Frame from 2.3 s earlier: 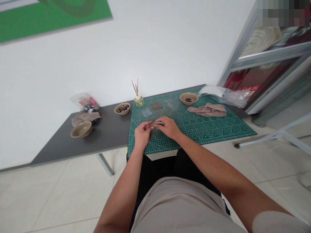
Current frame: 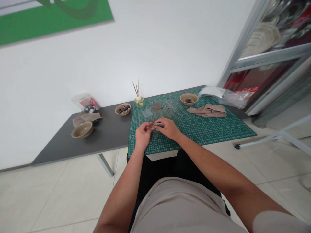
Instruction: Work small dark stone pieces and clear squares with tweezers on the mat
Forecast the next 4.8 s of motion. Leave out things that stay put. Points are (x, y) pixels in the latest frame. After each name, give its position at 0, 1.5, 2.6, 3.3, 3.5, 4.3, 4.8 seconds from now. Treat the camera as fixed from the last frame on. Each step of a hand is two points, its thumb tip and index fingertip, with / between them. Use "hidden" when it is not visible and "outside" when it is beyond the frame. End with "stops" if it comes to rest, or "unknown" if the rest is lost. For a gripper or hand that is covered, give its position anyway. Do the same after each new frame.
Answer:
small polished stone: (152, 126) (152, 124) (152, 126) (151, 125) (153, 126) (160, 129) (161, 129)
gray sandpaper square: (158, 125) (159, 124) (159, 124) (158, 132) stops
left hand: (154, 128)/(153, 124) (154, 126)/(153, 123) (153, 127)/(154, 124) (152, 127)/(150, 123) (153, 129)/(153, 126) (158, 132)/(159, 129) (159, 133)/(159, 127)
right hand: (155, 126)/(154, 125) (156, 124)/(154, 125) (155, 125)/(153, 125) (155, 126)/(155, 121) (153, 128)/(154, 125) (161, 132)/(160, 130) (161, 131)/(162, 132)

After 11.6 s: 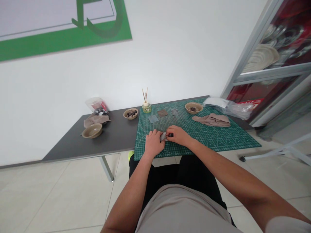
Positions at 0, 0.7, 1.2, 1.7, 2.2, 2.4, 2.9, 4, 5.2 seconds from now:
small polished stone: (167, 135) (165, 134) (166, 134) (166, 136) (165, 128) (166, 128) (160, 132) stops
left hand: (163, 139)/(163, 135) (162, 139)/(163, 135) (162, 139)/(163, 135) (162, 138)/(163, 135) (161, 139)/(162, 135) (162, 138)/(163, 134) (160, 134)/(160, 131) (157, 133)/(157, 134) (160, 134)/(160, 133)
right hand: (166, 137)/(167, 138) (166, 137)/(167, 138) (165, 137)/(167, 138) (165, 137)/(167, 140) (167, 128)/(165, 125) (167, 128)/(166, 126) (161, 133)/(160, 131) (166, 137)/(168, 130) (165, 133)/(159, 130)

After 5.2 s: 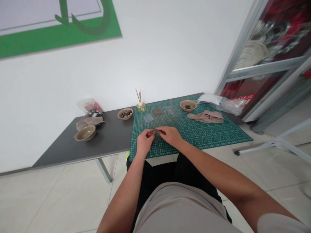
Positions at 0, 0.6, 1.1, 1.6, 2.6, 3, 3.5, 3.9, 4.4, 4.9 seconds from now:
small polished stone: (153, 132) hidden hidden (153, 130) (154, 130) (154, 131) (147, 128) (129, 131) stops
gray sandpaper square: (159, 131) (154, 129) hidden hidden (159, 131) (160, 132) (160, 123) (137, 121) stops
left hand: (155, 134)/(155, 132) (154, 132)/(154, 134) (155, 132)/(155, 132) (155, 130)/(155, 129) (155, 132)/(156, 129) (155, 133)/(156, 130) (148, 130)/(148, 127) (132, 132)/(130, 128) stops
right hand: (160, 132)/(154, 130) (158, 135)/(150, 128) (158, 134)/(152, 127) (161, 130)/(154, 124) (158, 132)/(155, 130) (158, 133)/(156, 132) (161, 123)/(160, 121) (141, 120)/(139, 120) (136, 125)/(137, 125) (138, 124)/(139, 126)

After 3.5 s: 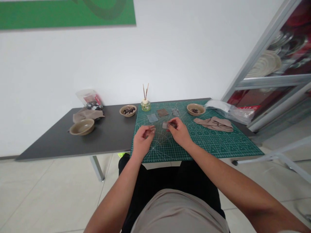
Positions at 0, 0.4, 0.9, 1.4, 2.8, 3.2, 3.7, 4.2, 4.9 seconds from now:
small polished stone: (153, 129) (132, 130) (129, 130) (130, 131) (142, 130) (142, 129) (141, 128) stops
gray sandpaper square: (167, 125) (141, 119) (137, 122) (138, 121) stops
bunch of thin reed sticks: (146, 93) (146, 93) (146, 93) (146, 93) (145, 92) (145, 92) (146, 90) (145, 91) (155, 91)
left hand: (153, 131)/(153, 128) (135, 131)/(133, 127) (131, 131)/(129, 128) (132, 132)/(130, 128) (145, 131)/(144, 129) (142, 132)/(144, 129) (141, 128)/(142, 126) stops
right hand: (168, 125)/(167, 123) (146, 119)/(143, 119) (139, 123)/(139, 124) (140, 123)/(141, 125) (142, 90)/(144, 91) (143, 92)/(144, 94) (143, 88)/(145, 91) (143, 93)/(145, 93) (153, 88)/(155, 90)

